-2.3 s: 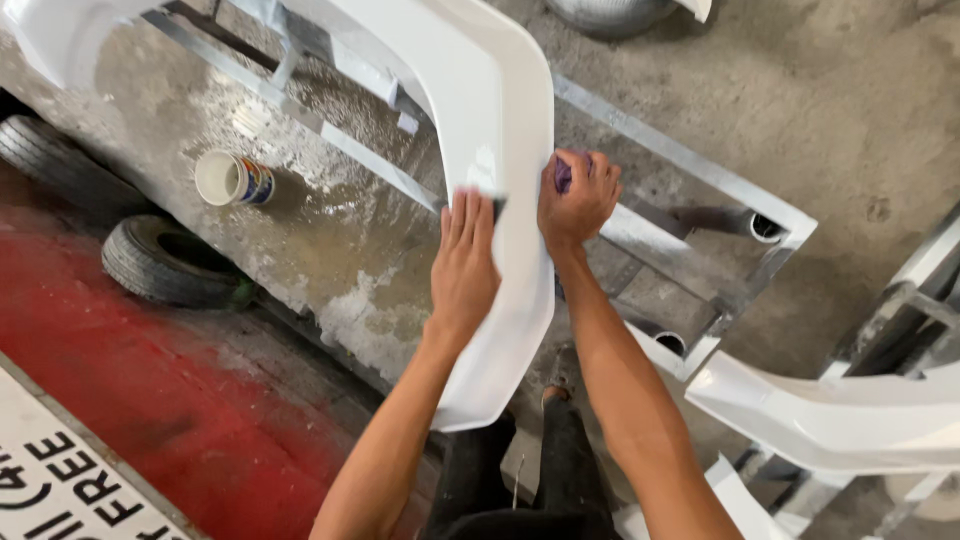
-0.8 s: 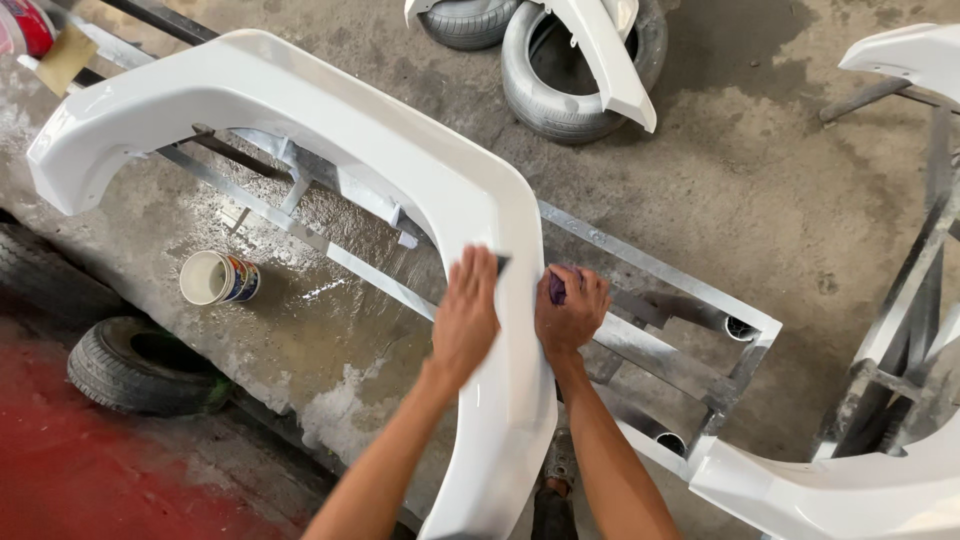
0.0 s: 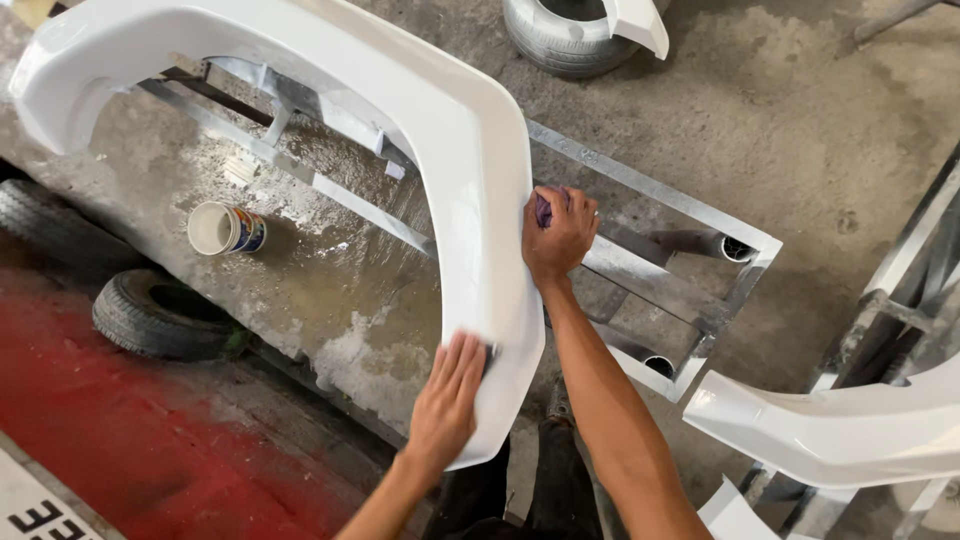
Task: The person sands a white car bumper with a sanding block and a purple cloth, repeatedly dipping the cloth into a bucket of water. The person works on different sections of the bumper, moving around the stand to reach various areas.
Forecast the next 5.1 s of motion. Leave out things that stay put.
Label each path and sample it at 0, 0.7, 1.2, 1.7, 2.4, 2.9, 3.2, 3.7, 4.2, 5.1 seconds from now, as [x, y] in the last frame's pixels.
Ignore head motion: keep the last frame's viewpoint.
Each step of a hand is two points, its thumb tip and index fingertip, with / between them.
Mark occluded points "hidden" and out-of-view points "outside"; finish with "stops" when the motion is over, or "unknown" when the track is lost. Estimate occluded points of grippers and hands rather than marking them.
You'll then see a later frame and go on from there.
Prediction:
dark sanding block: [485, 357] [403, 451] [379, 448] outside [418, 476] [450, 430] [435, 422] [429, 464] [466, 447] [469, 434]
purple cloth: [543, 212] [571, 224] [343, 505] outside [441, 430] [490, 260] [495, 260] [496, 263] [489, 275] [496, 282]
left hand: [457, 371]/[472, 336] [384, 481]/[394, 456] [332, 462]/[376, 447] outside [469, 398]/[454, 417] [500, 260]/[488, 264] [506, 259]/[493, 262] [511, 264]/[496, 263] [503, 274]/[494, 273] [512, 281]/[502, 279]
right hand: [532, 197]/[538, 190] [548, 213]/[565, 199] [313, 535]/[332, 470] outside/[386, 518] [435, 431]/[484, 425] [412, 450]/[464, 430] [400, 452]/[455, 434] [410, 459]/[461, 443] [438, 461]/[488, 443] [425, 456]/[476, 438]

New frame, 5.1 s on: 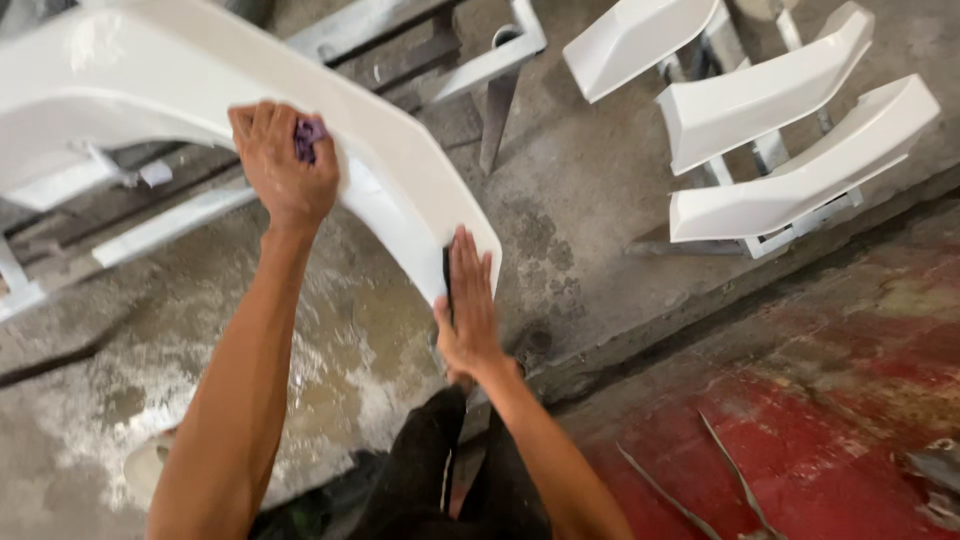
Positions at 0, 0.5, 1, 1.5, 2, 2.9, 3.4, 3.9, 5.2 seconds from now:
dark sanding block: [449, 273] [458, 285] [411, 216] [363, 146] [429, 241] [430, 202] [406, 179] [429, 226] [412, 178]
purple cloth: [306, 139] [337, 151] [395, 177] [225, 62] [237, 82] [232, 94] [234, 97] [239, 106] [225, 96]
left hand: [315, 124]/[304, 129] [353, 153]/[323, 123] [383, 144]/[396, 172] [237, 60]/[209, 62] [245, 85]/[220, 74] [239, 93]/[216, 82] [241, 99]/[218, 88] [242, 124]/[233, 118] [235, 96]/[213, 86]
right hand: [441, 327]/[458, 271] [446, 287]/[458, 232] [428, 223]/[436, 178] [385, 202]/[371, 149] [411, 238]/[400, 184] [432, 222]/[421, 173] [422, 230]/[413, 181] [400, 208]/[392, 157] [432, 221]/[423, 173]

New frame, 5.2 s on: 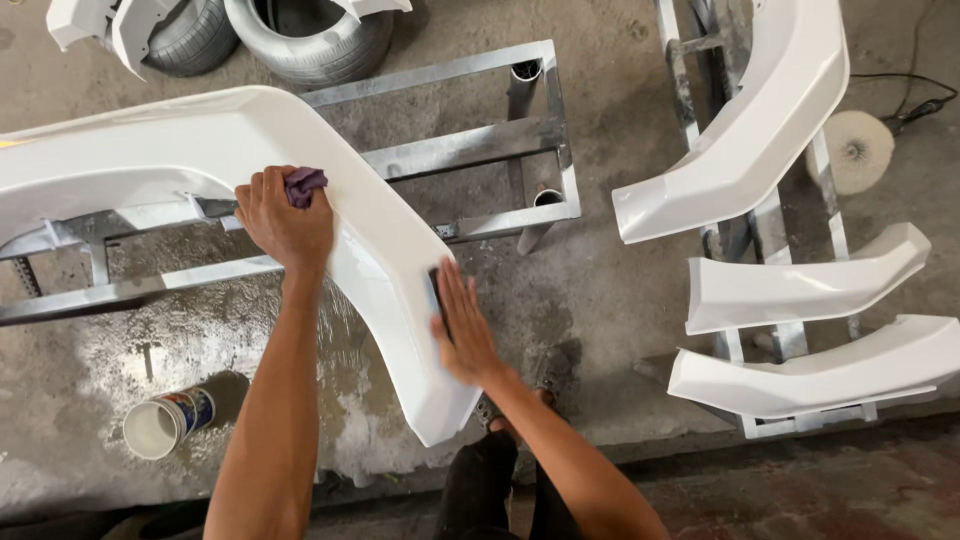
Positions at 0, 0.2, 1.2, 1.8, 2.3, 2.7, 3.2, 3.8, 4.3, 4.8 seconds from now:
dark sanding block: [438, 295] [457, 371] [370, 229] [378, 264] [347, 253] [361, 263] [321, 221] [215, 130] [267, 175] [306, 191]
purple cloth: [303, 186] [302, 187] [313, 210] [247, 203] [226, 204] [229, 202] [241, 201] [242, 203] [245, 203] [237, 205]
left hand: [311, 186]/[296, 178] [312, 189]/[299, 183] [271, 177]/[300, 203] [248, 187]/[236, 196] [218, 184]/[216, 196] [212, 193]/[218, 202] [215, 195]/[222, 201] [216, 194]/[222, 200] [217, 196]/[225, 202] [224, 195]/[228, 204]
right hand: [442, 343]/[450, 290] [450, 370]/[456, 318] [368, 245]/[347, 202] [359, 266]/[339, 214] [323, 254]/[304, 205] [336, 264]/[316, 216] [306, 228]/[287, 177] [253, 179]/[229, 128] [289, 211]/[260, 166] unknown

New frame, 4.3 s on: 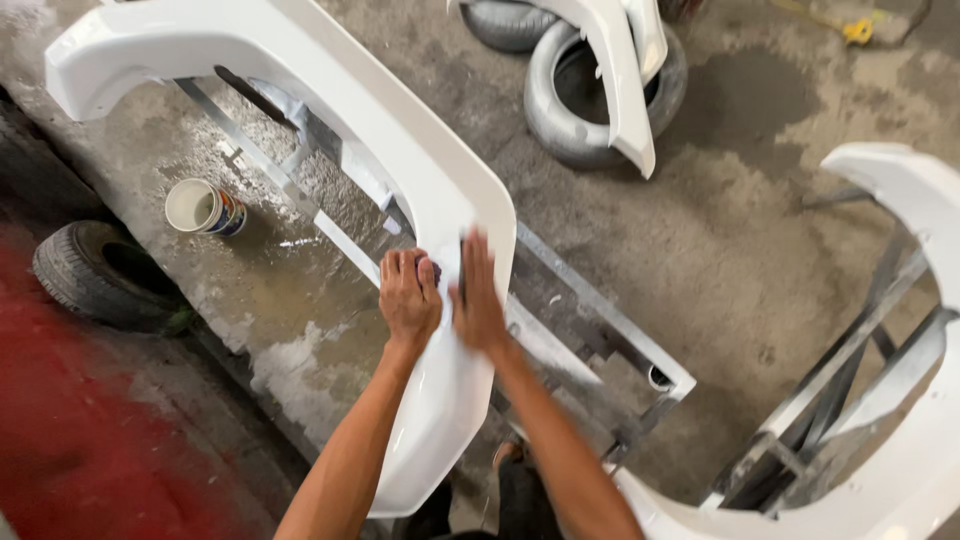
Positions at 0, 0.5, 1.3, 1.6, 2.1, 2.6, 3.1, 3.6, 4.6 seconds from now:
dark sanding block: [462, 267] [470, 296] [483, 340] [500, 266] [478, 368] [466, 420] [470, 356] [470, 267] [474, 262]

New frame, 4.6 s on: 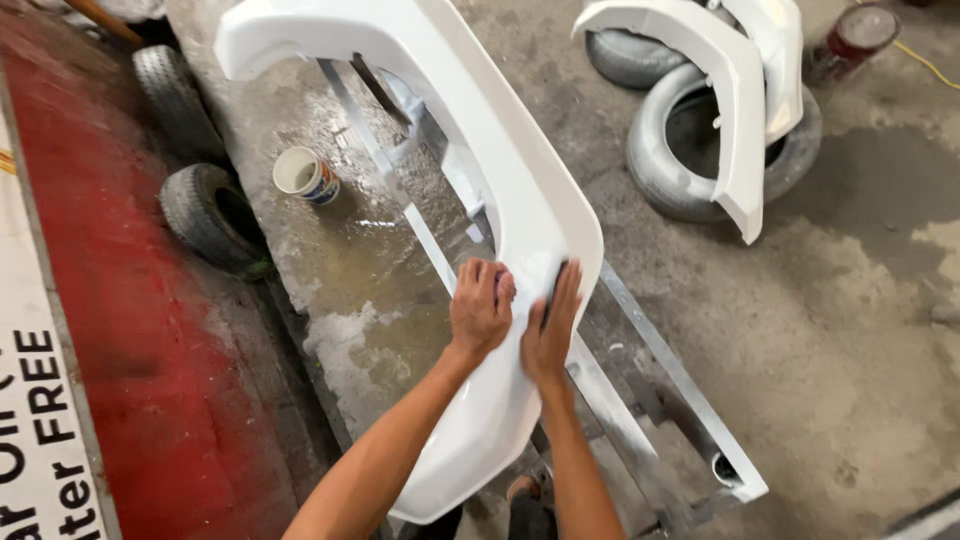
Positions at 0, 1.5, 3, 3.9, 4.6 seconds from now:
dark sanding block: [557, 288] [586, 257] [586, 279] [591, 257] [573, 246]
right hand: [548, 280]/[576, 250] [561, 274]/[588, 244] [567, 288]/[597, 266] [575, 283]/[602, 254] [563, 261]/[578, 227]

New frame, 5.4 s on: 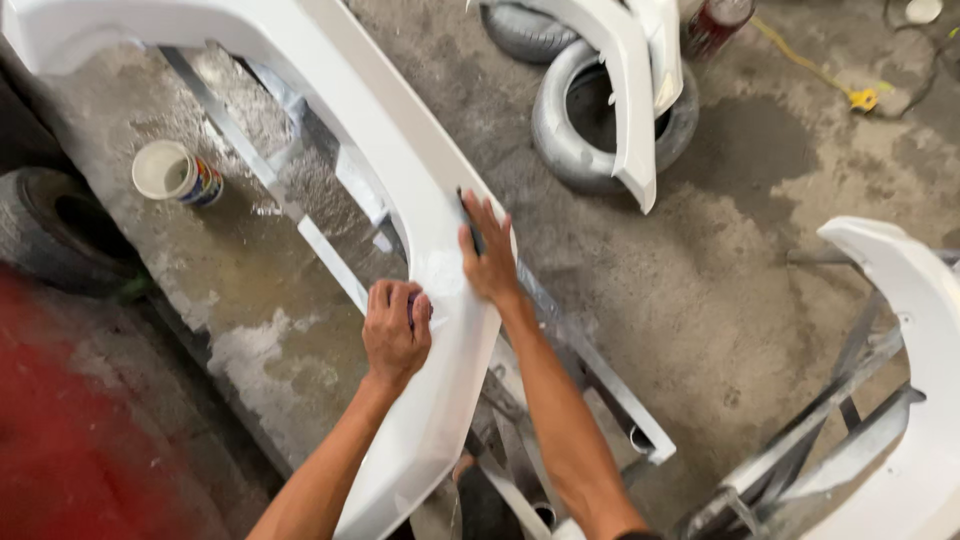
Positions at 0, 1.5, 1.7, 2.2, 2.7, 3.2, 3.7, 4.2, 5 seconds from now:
dark sanding block: [470, 222] [501, 261] [470, 370] [463, 422] [512, 495] [338, 342] [146, 194] [114, 160] hidden
purple cloth: [418, 309] [419, 309] [418, 307] [425, 299] [312, 365] outside [160, 216] [123, 184] [176, 187]
left hand: [421, 294]/[417, 291] [419, 294]/[416, 293] [421, 295]/[417, 293] [435, 287]/[426, 285] [323, 361]/[326, 346] outside [151, 227]/[155, 210] [34, 246]/[56, 247] [184, 195]/[180, 195]
right hand: [465, 254]/[471, 219] [481, 286]/[509, 256] [462, 356]/[497, 322] [449, 428]/[484, 389] [501, 475]/[514, 465] [335, 357]/[330, 328] [150, 188]/[128, 204] [109, 164]/[110, 174] [171, 175]/[170, 182]

